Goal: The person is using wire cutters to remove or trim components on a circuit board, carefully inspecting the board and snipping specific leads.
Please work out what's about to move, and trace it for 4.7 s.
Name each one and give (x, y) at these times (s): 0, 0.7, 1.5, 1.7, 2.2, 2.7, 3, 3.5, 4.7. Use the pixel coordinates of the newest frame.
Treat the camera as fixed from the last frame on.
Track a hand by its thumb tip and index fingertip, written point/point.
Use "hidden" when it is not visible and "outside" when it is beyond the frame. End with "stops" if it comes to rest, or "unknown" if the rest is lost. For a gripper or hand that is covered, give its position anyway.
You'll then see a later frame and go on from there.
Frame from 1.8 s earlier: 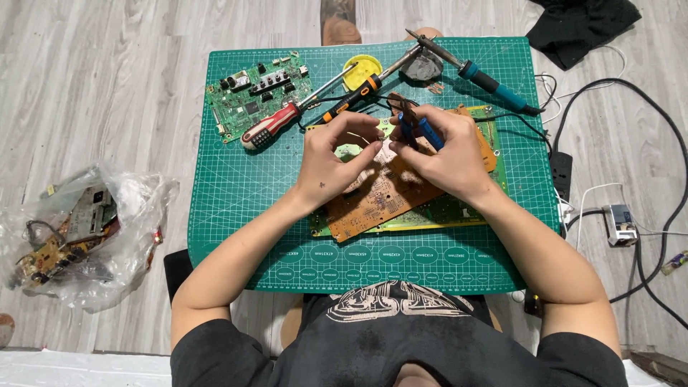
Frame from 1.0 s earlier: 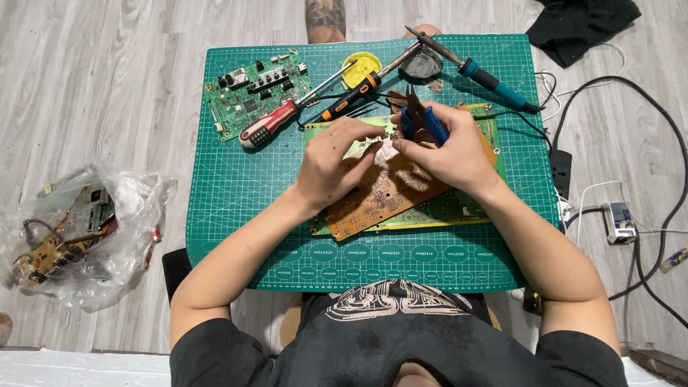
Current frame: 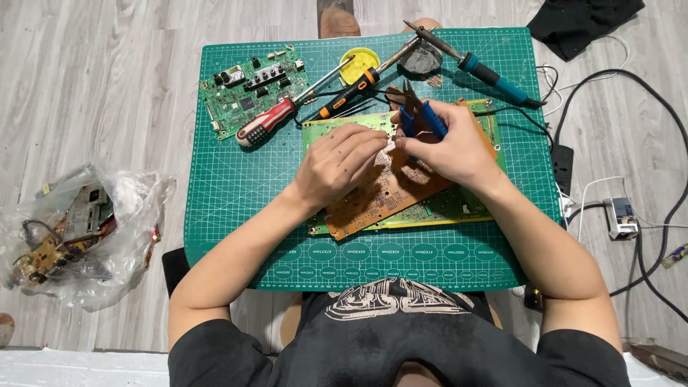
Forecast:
orange circuit board: (400, 178) (400, 178) (400, 178) (400, 178) (400, 178) (400, 178) (400, 178) (403, 166) (350, 109)
blue-handled wire cutters: (417, 111) (415, 115) (414, 127) (411, 133) (413, 123) (419, 111) (428, 110) (464, 90) (429, 135)
thin metal wire: hidden hidden (377, 141) (377, 139) (378, 138) (373, 131) (358, 107) hidden hidden
left hand: (378, 142)/(390, 141) (377, 142)/(382, 136) (377, 143)/(378, 127) (378, 143)/(379, 127) (381, 143)/(386, 127) (377, 135)/(379, 120) (351, 109)/(349, 101) (387, 176)/(373, 121) (347, 132)/(341, 66)
right hand: (400, 143)/(401, 128) (395, 140)/(396, 119) (395, 136)/(393, 122) (388, 140)/(391, 127) (391, 141)/(395, 120) (391, 148)/(396, 120) (405, 131)/(406, 104) (429, 107)/(441, 75) (386, 177)/(398, 133)

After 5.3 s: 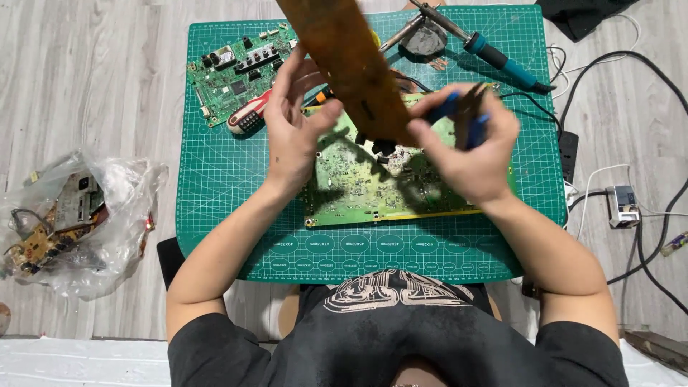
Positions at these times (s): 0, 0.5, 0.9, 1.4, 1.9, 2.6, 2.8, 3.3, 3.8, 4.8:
orange circuit board: (349, 54) (349, 70) (297, 92) (260, 74) (227, 61) (258, 71) (259, 70) (254, 68) (208, 106) (252, 157)
blue-handled wire cutters: (464, 111) (480, 66) (430, 97) (443, 116) (399, 147) (415, 127) (413, 130) (412, 134) (409, 127) (411, 115)
left hand: (339, 109)/(309, 43) (307, 112)/(314, 55) (280, 129)/(349, 41) (291, 122)/(294, 19) (282, 114)/(262, 10) (289, 82)/(285, 60) (291, 80)/(288, 69) (297, 84)/(271, 53) (255, 93)/(311, 78) (341, 171)/(252, 73)
right hand: (414, 127)/(429, 99) (445, 101)/(451, 67) (407, 130)/(405, 100) (420, 115)/(416, 96) (388, 157)/(386, 119) (403, 133)/(398, 112) (401, 137)/(394, 116) (398, 141)/(396, 123) (399, 136)/(396, 108) (405, 120)/(395, 124)

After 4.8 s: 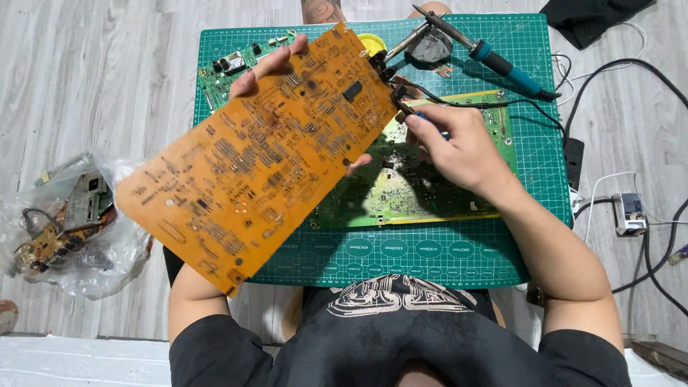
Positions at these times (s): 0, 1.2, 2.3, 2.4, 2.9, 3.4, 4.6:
orange circuit board: (263, 156) (228, 137) (248, 152) (249, 151) (245, 135) (232, 123) (261, 146)
blue-handled wire cutters: (419, 116) (411, 139) (414, 125) (414, 126) (413, 125) (409, 132) (413, 119)
left hand: (348, 171)/(263, 72) (351, 194)/(265, 94) (340, 171)/(254, 56) (336, 167)/(254, 59) (323, 164)/(259, 54) (329, 170)/(275, 65) (343, 167)/(254, 57)
right hand: (413, 121)/(403, 124) (420, 111)/(382, 143) (412, 130)/(411, 148) (411, 130)/(407, 145) (410, 131)/(413, 146) (405, 130)/(408, 161) (412, 125)/(415, 148)

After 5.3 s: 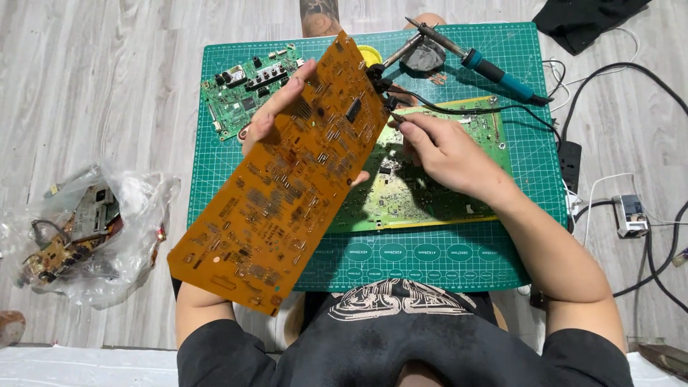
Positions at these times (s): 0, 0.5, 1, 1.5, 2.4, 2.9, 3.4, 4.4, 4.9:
orange circuit board: (290, 177) (276, 167) (289, 175) (283, 172) (284, 169) (282, 169) (267, 166) (282, 74) (235, 74)
blue-handled wire cutters: (405, 123) (413, 127) (413, 128) (416, 128) (415, 129) (415, 129) (414, 128) (395, 175) (402, 156)
left hand: (361, 178)/(292, 102) (353, 175)/(262, 96) (355, 176)/(286, 98) (346, 172)/(279, 95) (348, 186)/(281, 92) (348, 184)/(279, 93) (346, 184)/(255, 87) (306, 131)/(313, 38) (314, 133)/(259, 24)
right hand: (405, 128)/(396, 138) (404, 136)/(421, 131) (407, 142)/(420, 140) (406, 140)/(425, 148) (408, 140)/(415, 127) (409, 141)/(419, 149) (403, 136)/(418, 143) (386, 188)/(388, 187) (391, 164)/(396, 174)

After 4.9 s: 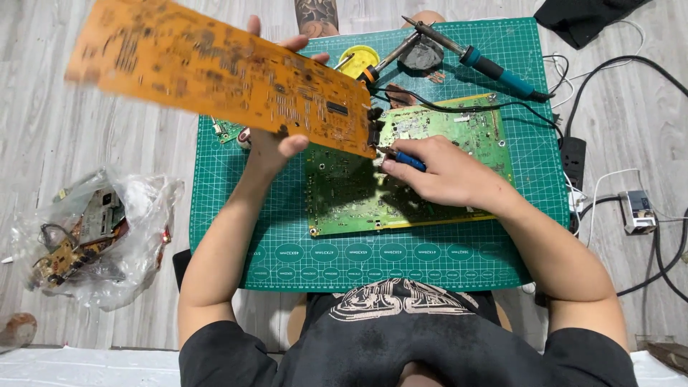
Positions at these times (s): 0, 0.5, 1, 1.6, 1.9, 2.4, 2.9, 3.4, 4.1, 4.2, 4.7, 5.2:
orange circuit board: (231, 77) (224, 120) (236, 151) (255, 162) (242, 150) (235, 133) (234, 135) (228, 102) (271, 75) (240, 68) (220, 83) (216, 93)
blue-handled wire cutters: (400, 157) (402, 151) (410, 131) (410, 134) (409, 136) (409, 139) (407, 140) (405, 146) (384, 181) (388, 172) (397, 153) (396, 162)
left hand: (311, 135)/(255, 27) (325, 164)/(247, 40) (258, 133)/(226, 67) (324, 151)/(248, 69) (334, 173)/(249, 60) (330, 156)/(252, 42) (326, 153)/(248, 44) (309, 146)/(238, 42) (296, 129)/(297, 45) (296, 131)/(273, 36) (312, 142)/(243, 41) (302, 150)/(239, 41)
right hand: (389, 165)/(395, 175) (394, 160)/(396, 150) (414, 140)/(424, 133) (418, 141)/(421, 132) (415, 144)/(423, 135) (403, 145)/(419, 147) (401, 147)/(405, 136) (394, 151)/(405, 154) (369, 197)/(386, 206) (370, 184)/(377, 195) (394, 163)/(400, 144) (383, 172)/(386, 188)

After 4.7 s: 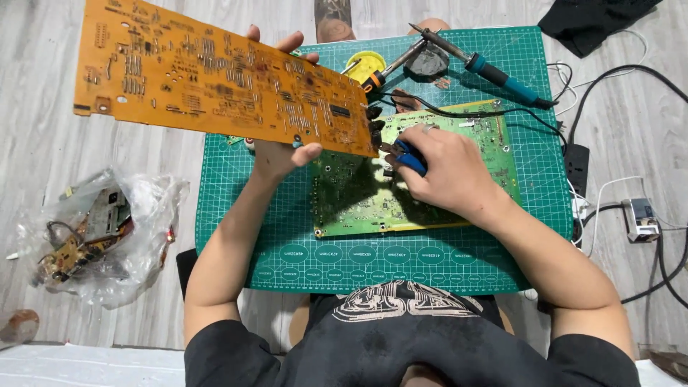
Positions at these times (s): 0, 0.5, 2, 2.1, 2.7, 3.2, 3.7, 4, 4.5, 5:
orange circuit board: (231, 84) (228, 93) (241, 97) (245, 97) (244, 90) (241, 80) (230, 79) (224, 88) (312, 66) (398, 106)
blue-handled wire cutters: (402, 155) (401, 164) (401, 159) (403, 158) (407, 158) (400, 166) (391, 168) (431, 123) (464, 110) (520, 74)
left hand: (319, 142)/(255, 43) (309, 150)/(251, 44) (335, 152)/(271, 46) (337, 152)/(276, 46) (330, 146)/(269, 42) (313, 142)/(275, 42) (317, 137)/(265, 45) (313, 121)/(239, 51) (350, 130)/(262, 40) (376, 158)/(338, 66)
right hand: (398, 165)/(405, 146) (388, 173)/(390, 190) (395, 169)/(397, 145) (397, 168)/(398, 142) (396, 167)/(409, 175) (386, 182)/(406, 194) (376, 176)/(389, 195) (410, 135)/(420, 157) (444, 109)/(445, 118) (499, 70)/(497, 84)

